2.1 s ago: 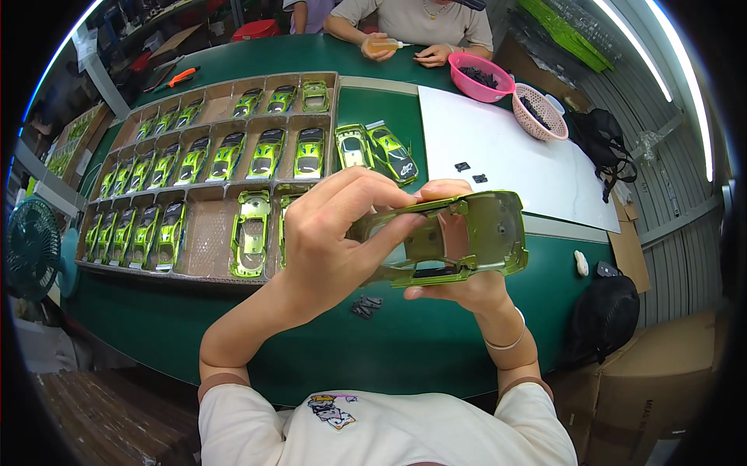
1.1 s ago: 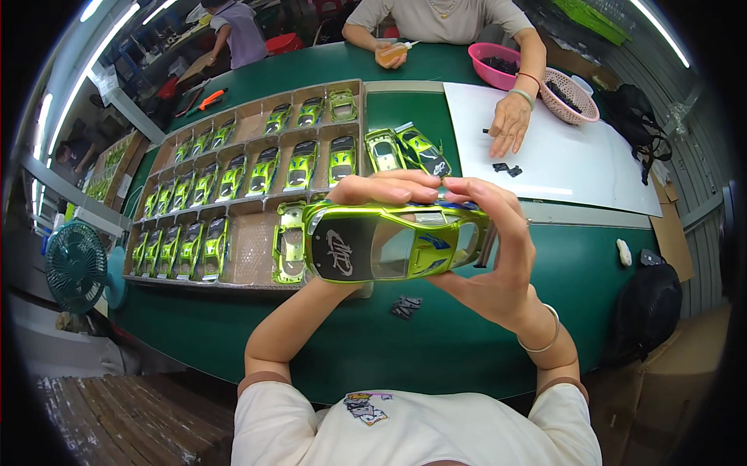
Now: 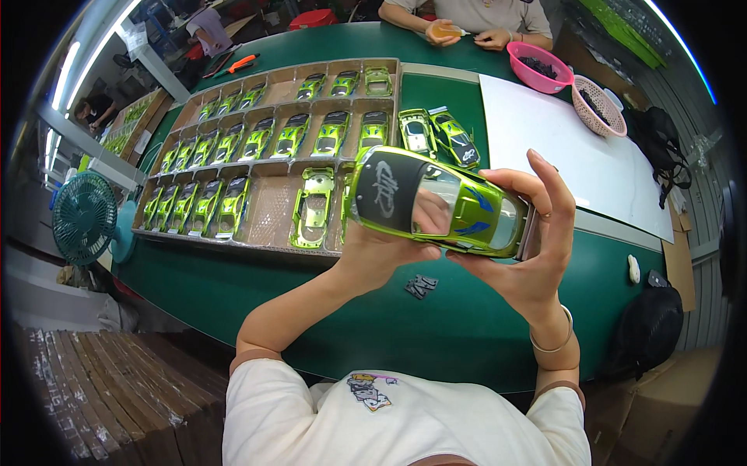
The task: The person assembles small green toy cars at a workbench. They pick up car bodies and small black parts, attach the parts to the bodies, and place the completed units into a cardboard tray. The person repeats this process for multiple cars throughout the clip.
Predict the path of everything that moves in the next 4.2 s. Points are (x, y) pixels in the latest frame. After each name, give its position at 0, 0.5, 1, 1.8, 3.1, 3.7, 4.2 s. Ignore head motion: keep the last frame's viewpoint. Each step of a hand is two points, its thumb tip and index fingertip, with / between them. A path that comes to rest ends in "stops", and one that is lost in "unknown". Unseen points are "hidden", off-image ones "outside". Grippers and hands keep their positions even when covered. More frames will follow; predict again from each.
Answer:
green toy car body: (439, 204) (328, 195) (268, 204) stops
green toy car body: (232, 207) (232, 207) (232, 207) (484, 182) (503, 232) (487, 242) (496, 229)
left hand: (439, 262)/(431, 238) (350, 213)/(324, 169) (257, 183)/(228, 190) (464, 218)/(464, 194) (462, 259)/(475, 254) (443, 260)/(470, 260) (461, 258)/(466, 239)
right hand: (449, 247)/(530, 151) (402, 271)/(433, 180) (434, 217)/(451, 158) (489, 171)/(487, 148) (475, 278)/(523, 216) (465, 279)/(500, 223) (473, 288)/(506, 179)

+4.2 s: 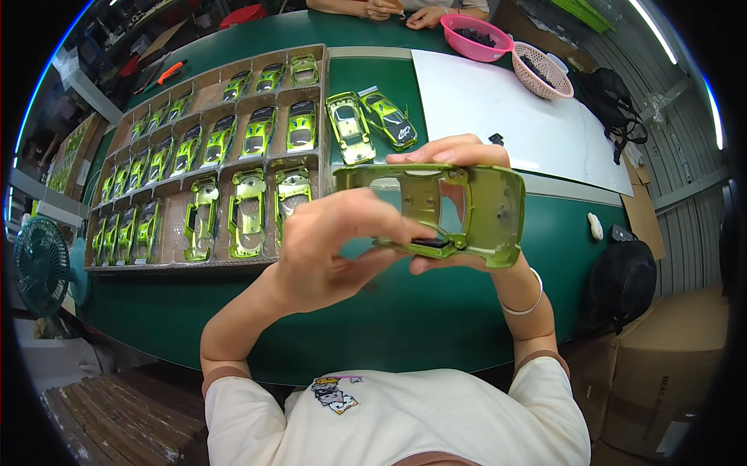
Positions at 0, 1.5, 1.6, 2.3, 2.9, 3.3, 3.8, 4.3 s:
green toy car body: (430, 213) (445, 247) (446, 248) (479, 141) (632, 124) (618, 113) (611, 107) (621, 114)
small black plastic part: hidden hidden hidden hidden (492, 148) (492, 148) (474, 144) (454, 141)
left hand: (400, 247)/(399, 227) (425, 278)/(436, 203) (422, 278)/(435, 204) (423, 176)/(434, 129) (489, 136)/(486, 126) (471, 137)/(469, 131) (465, 146)/(466, 140) (452, 142)/(453, 131)
right hand: (417, 278)/(437, 153) (419, 232)/(455, 205) (413, 232)/(451, 209) (445, 148)/(444, 117) (620, 122)/(625, 114) (589, 113)/(604, 96) (590, 114)/(609, 96) (565, 146)/(600, 84)

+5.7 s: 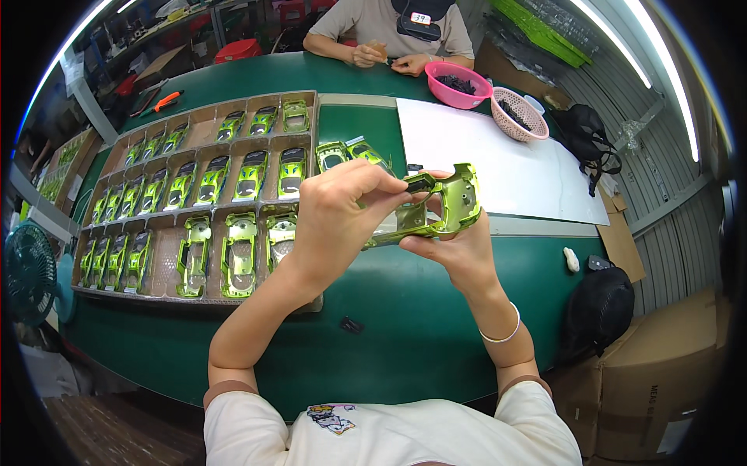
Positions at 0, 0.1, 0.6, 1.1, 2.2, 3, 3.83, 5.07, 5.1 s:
green toy car body: (418, 210) (416, 208) (392, 210) (352, 174) (347, 178) (394, 196) (378, 243) (387, 262) (387, 263)
left hand: (402, 195)/(397, 186) (400, 196)/(396, 190) (384, 197)/(382, 175) (346, 160)/(344, 144) (344, 165)/(345, 151) (384, 186)/(381, 165) (395, 226)/(389, 197) (409, 246)/(402, 221) (408, 246)/(402, 220)
right hand: (395, 244)/(423, 175) (395, 242)/(422, 176) (377, 239)/(397, 191) (443, 183)/(437, 169) (499, 186)/(490, 179) (395, 251)/(398, 163) (422, 218)/(418, 177) (418, 237)/(432, 220) (418, 237)/(432, 221)

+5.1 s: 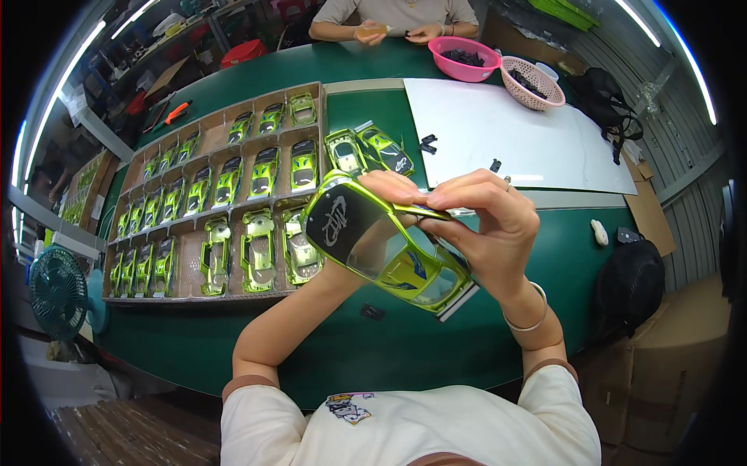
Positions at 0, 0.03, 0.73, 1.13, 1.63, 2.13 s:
green toy car body: (391, 247) (391, 248) (426, 215) (434, 210) (443, 197) (174, 235)
left hand: (413, 228)/(403, 203) (413, 229)/(403, 202) (410, 265)/(405, 237) (406, 244)/(419, 212) (415, 213)/(419, 146) (192, 238)/(157, 222)
right hand: (422, 218)/(433, 199) (423, 218)/(433, 200) (461, 188)/(477, 177) (466, 184)/(484, 171) (469, 178)/(481, 169) (381, 233)/(364, 191)

